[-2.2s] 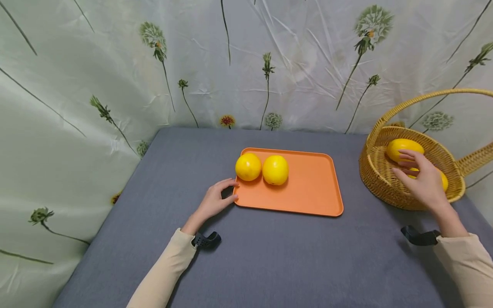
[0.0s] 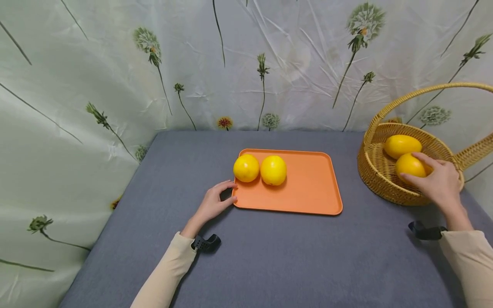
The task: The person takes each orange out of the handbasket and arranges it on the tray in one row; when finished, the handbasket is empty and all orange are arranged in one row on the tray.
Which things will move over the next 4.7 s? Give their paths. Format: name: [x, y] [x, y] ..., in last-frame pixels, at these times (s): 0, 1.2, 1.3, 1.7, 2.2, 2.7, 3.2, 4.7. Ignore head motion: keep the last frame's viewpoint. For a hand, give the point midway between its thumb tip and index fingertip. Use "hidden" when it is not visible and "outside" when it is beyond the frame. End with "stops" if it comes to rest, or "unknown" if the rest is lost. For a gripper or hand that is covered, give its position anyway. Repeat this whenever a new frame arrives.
orange: [411, 169] [404, 156] [401, 156] [389, 157] [364, 157] [339, 163] [322, 166] [299, 172]
right hand: [410, 163] [402, 157] [399, 156] [389, 158] [365, 159] [339, 165] [319, 167] [298, 172]

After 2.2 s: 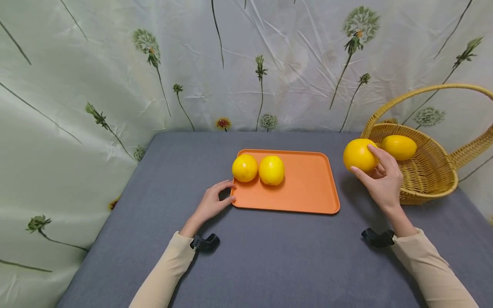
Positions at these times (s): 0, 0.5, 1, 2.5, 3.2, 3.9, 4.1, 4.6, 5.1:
orange: [360, 157] [336, 163] [319, 166] [296, 172] stops
right hand: [361, 159] [336, 164] [317, 167] [295, 172] [298, 171] [311, 168] [316, 167] [337, 160] [357, 152]

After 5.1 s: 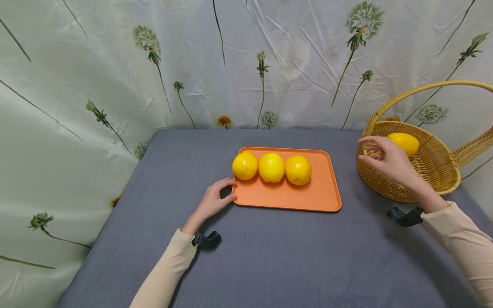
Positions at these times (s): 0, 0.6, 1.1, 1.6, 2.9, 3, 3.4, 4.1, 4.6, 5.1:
right hand: [359, 150] [380, 142] [392, 134] [402, 131] [391, 139] [391, 140] [397, 144] [403, 138] [409, 133] [406, 135]

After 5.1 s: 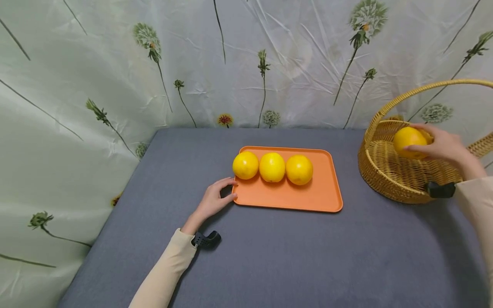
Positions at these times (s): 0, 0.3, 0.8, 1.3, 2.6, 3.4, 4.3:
orange: [411, 143] [407, 145] [405, 146] [403, 148] [371, 158] [337, 169] [328, 171]
right hand: [410, 135] [405, 136] [405, 137] [405, 140] [377, 154] [340, 163] [326, 165]

